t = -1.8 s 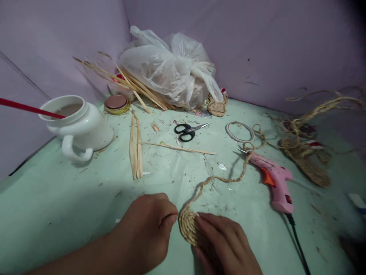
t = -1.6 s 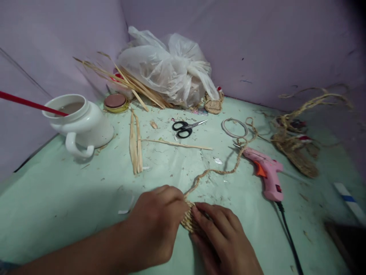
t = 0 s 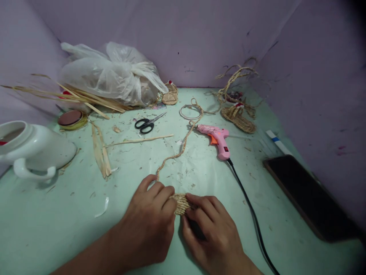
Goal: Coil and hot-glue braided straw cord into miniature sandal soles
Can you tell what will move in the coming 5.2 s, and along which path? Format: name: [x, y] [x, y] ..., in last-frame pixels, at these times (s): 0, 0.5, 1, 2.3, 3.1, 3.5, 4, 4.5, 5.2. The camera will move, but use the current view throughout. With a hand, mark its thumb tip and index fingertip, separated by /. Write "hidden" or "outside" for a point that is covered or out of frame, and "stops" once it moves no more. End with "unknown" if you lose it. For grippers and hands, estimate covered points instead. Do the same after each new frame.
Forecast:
coiled straw sole with trailing braid: [181, 204] [181, 204] [181, 202] [170, 201] [171, 198] [173, 205] [177, 196] [177, 199] [176, 203]
left hand: [174, 215]/[178, 211] [174, 211]/[178, 213] [175, 210]/[177, 210] [163, 213]/[172, 209] [168, 212]/[169, 214] [166, 214]/[168, 212] [168, 207]/[175, 208] [168, 210]/[176, 206] [140, 185]/[148, 185]
right hand: [189, 216]/[183, 217] [189, 214]/[184, 215] [188, 216]/[185, 220] [176, 214]/[167, 211] [173, 210]/[169, 218] [179, 212]/[171, 206] [180, 211]/[168, 210] [178, 210]/[170, 215] [197, 240]/[192, 241]

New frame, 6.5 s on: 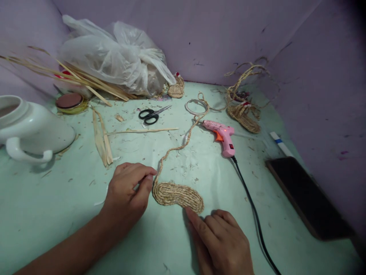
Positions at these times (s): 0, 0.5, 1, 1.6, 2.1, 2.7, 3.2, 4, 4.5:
coiled straw sole with trailing braid: [178, 196] [178, 196] [178, 196] [178, 196] [177, 188] [173, 188] [175, 189] [179, 179] [180, 174]
left hand: [151, 175]/[157, 176] [151, 175]/[157, 176] [150, 173]/[156, 176] [150, 196]/[154, 190] [163, 188]/[159, 190] [161, 188]/[156, 192] [161, 189]/[158, 192] [156, 119]/[153, 112] [151, 116]/[150, 110]
right hand: [198, 226]/[187, 209] [198, 224]/[186, 206] [194, 221]/[187, 203] [183, 200]/[182, 188] [223, 148]/[229, 144] [159, 169]/[158, 174] [168, 152]/[174, 170] [170, 189]/[169, 189] [170, 182]/[166, 180]

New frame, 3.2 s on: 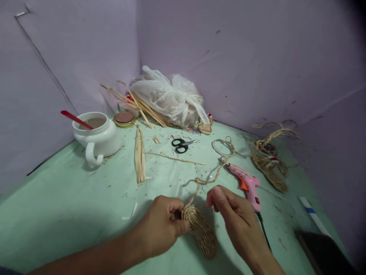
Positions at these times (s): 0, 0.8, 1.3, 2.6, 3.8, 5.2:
coiled straw sole with trailing braid: [200, 229] [206, 220] [208, 215] [223, 221] [210, 224] [216, 220]
black-handled scissors: [184, 144] [187, 144] [184, 143] [180, 212] [180, 216] hidden
left hand: [190, 225]/[186, 227] [188, 149]/[186, 141] [185, 146]/[184, 139] [160, 223]/[184, 200] [160, 222]/[184, 206] unknown
right hand: [207, 192]/[206, 209] [201, 230]/[198, 229] [204, 223]/[196, 217] [224, 238]/[213, 231] [208, 238]/[207, 239] [212, 227]/[209, 228]

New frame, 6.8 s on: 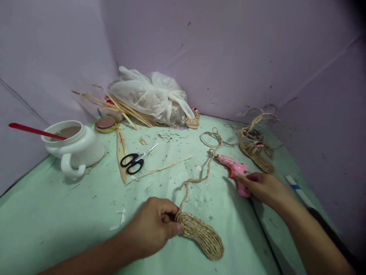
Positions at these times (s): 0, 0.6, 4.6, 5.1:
coiled straw sole with trailing braid: [200, 234] [199, 226] [184, 213] [189, 211]
left hand: [182, 230]/[178, 232] [183, 222]/[179, 226] [175, 216]/[192, 213] [176, 211]/[188, 215]

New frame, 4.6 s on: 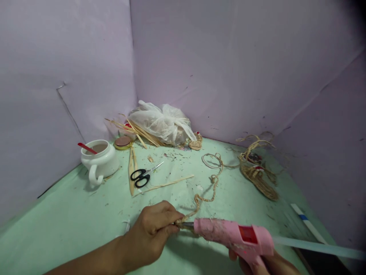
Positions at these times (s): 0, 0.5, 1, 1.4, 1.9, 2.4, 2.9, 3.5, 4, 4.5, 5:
coiled straw sole with trailing braid: [182, 225] [187, 224] [189, 225] [189, 224] [191, 224] stops
pink hot glue gun: hidden hidden [240, 234] [239, 235] [240, 234] [244, 233] [249, 233] [253, 233] [249, 233] stops
left hand: [174, 226]/[189, 225] [176, 221]/[186, 227] [174, 222]/[183, 224] [174, 221]/[183, 223] [174, 221]/[185, 220] [174, 221]/[184, 218] [173, 220]/[183, 216] [174, 219]/[183, 214] [174, 219]/[183, 215] [173, 221]/[181, 217] [176, 223]/[185, 215]

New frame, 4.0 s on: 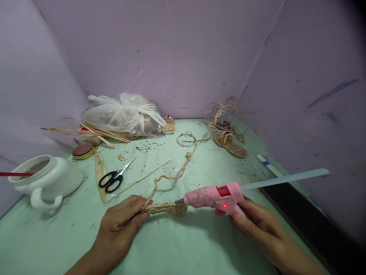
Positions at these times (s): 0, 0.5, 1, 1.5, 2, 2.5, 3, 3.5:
coiled straw sole with trailing braid: [165, 209] [165, 209] [165, 208] [165, 208] [165, 208] [162, 217] [158, 221] [156, 221]
pink hot glue gun: [217, 198] [217, 197] [218, 197] [220, 198] [224, 185] [217, 163] [201, 167] [201, 167]
left hand: [147, 213]/[154, 206] [146, 215]/[153, 208] [148, 217]/[156, 205] [148, 217]/[155, 205] [148, 217]/[153, 212] [147, 217]/[147, 227] [145, 221]/[143, 236] [145, 221]/[146, 234]
right hand: [230, 213]/[217, 208] [229, 215]/[215, 209] [232, 213]/[219, 209] [233, 211]/[219, 205] [233, 195]/[226, 200] [215, 168]/[215, 171] [154, 198]/[139, 201] [163, 201]/[148, 211]

